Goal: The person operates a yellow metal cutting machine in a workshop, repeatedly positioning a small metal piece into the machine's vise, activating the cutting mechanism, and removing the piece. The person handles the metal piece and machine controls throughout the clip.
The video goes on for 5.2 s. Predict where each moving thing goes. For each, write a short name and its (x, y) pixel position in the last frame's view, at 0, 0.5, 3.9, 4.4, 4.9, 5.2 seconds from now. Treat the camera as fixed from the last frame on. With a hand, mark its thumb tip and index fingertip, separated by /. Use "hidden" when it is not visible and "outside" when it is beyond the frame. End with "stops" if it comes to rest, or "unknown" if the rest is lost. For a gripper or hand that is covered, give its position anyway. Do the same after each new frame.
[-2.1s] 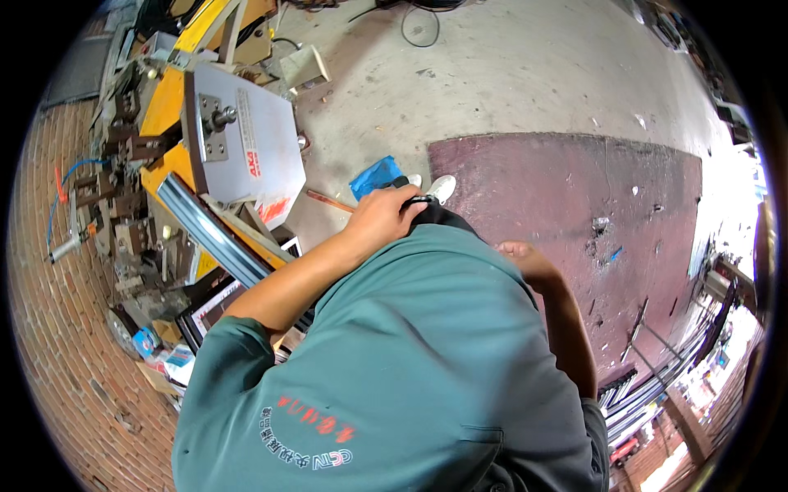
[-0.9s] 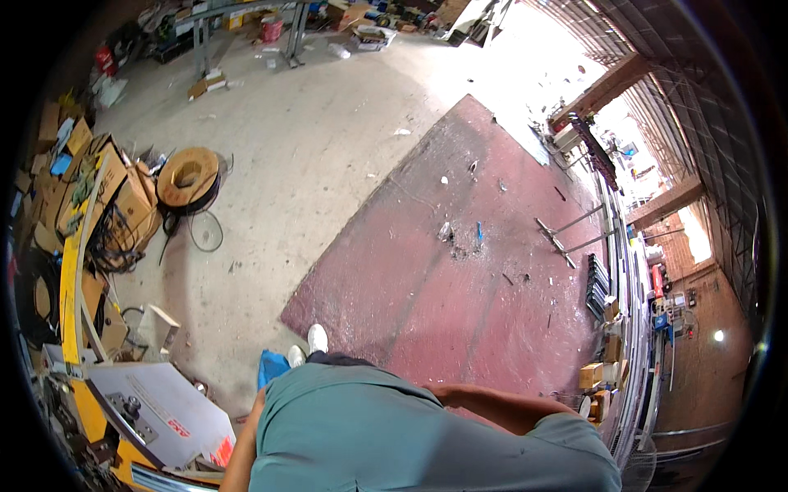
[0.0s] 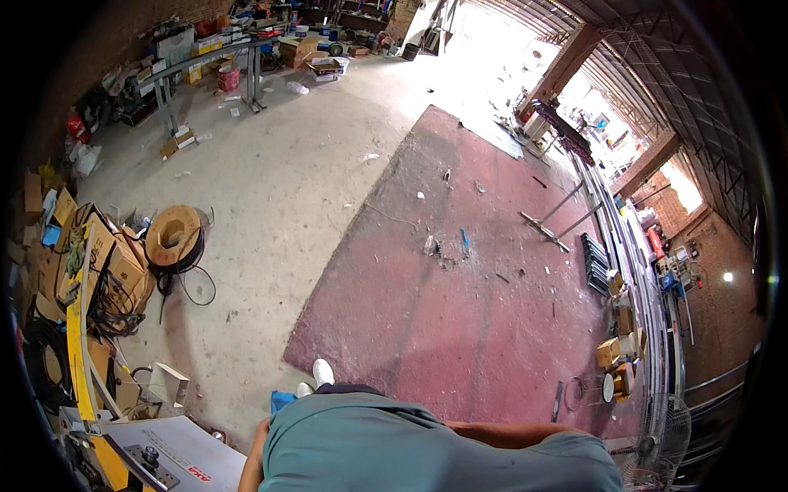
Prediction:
right hand: (421, 429)/(420, 433) (382, 373)/(390, 381) (367, 384)/(366, 381) (377, 379)/(376, 375) (357, 380)/(352, 376) (358, 352)/(357, 359)

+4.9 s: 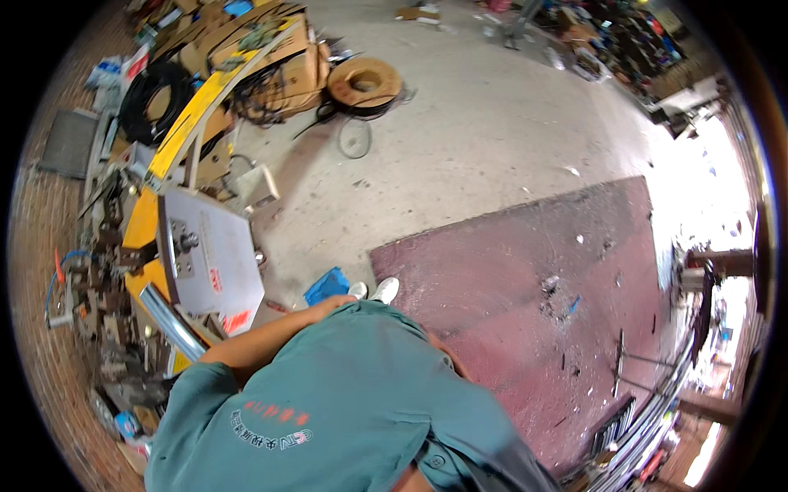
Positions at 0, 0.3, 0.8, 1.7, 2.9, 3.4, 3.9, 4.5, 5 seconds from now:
dark gray aluminium profile with red film: (176, 326) (176, 326) (176, 326) (176, 326) (176, 326) (176, 326) (188, 345) (188, 341) (181, 344)
right hand: (422, 341)/(419, 333) (449, 328)/(440, 329) (485, 262)/(486, 274) (379, 132)/(385, 137) (202, 128)/(202, 127) (189, 126)/(182, 129) (87, 158)/(80, 167) (28, 192)/(24, 203) (25, 197)/(24, 203)

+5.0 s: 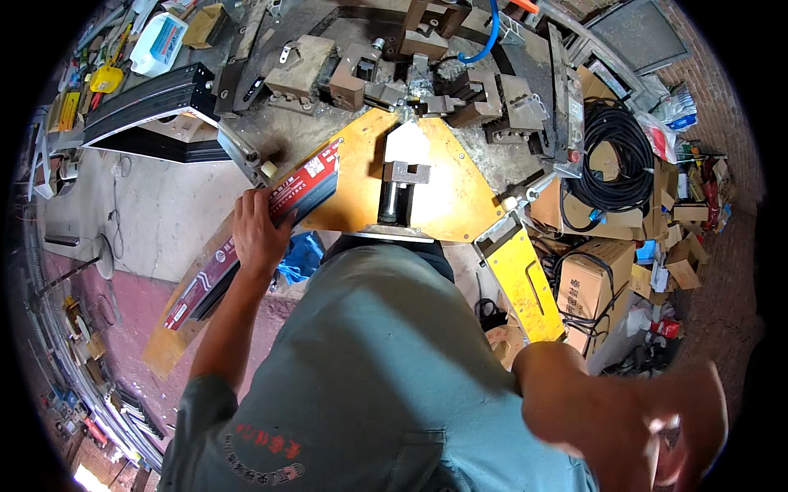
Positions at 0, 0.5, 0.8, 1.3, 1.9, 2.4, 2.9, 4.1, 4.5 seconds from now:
small silver corner bracket: (557, 346) (557, 346) (557, 346) (555, 344) (559, 226) (533, 104) (411, 111) stops
left hand: (295, 212)/(273, 190) (266, 216)/(262, 206) (250, 207)/(248, 200) (339, 193)/(344, 185) (365, 193)/(367, 185) (368, 186)/(366, 181) (396, 116)/(398, 119) stops
right hand: (676, 478)/(694, 461) (550, 281)/(547, 279) (553, 334)/(555, 334) (552, 348)/(557, 346) (564, 246)/(569, 242) (532, 122)/(538, 117) (425, 125)/(431, 121) (437, 157)/(436, 155) (412, 253)/(409, 256)

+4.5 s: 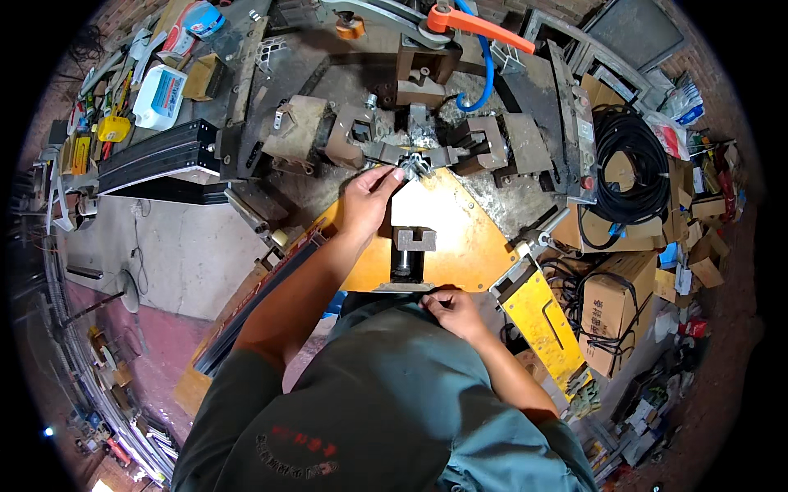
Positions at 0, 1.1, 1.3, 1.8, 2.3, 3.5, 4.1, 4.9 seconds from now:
right hand: (428, 302)/(425, 304) (381, 306)/(389, 303) (383, 302)/(386, 297) (390, 301)/(415, 289) (393, 303)/(413, 295) (392, 302)/(419, 290) (394, 301)/(413, 285) (392, 303)/(403, 288)

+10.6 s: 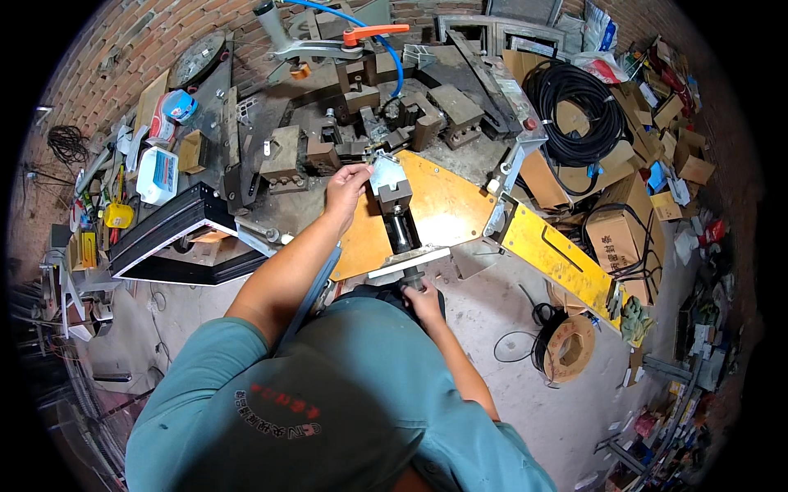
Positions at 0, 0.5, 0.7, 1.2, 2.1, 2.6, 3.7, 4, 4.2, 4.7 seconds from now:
right hand: (403, 289)/(407, 284) (407, 289)/(407, 283) (403, 286)/(419, 270) (404, 286)/(409, 279) (405, 288)/(421, 275) (407, 288)/(407, 283) (406, 286)/(406, 282) (406, 287)/(405, 281) (405, 287)/(422, 273) (404, 286)/(422, 271)

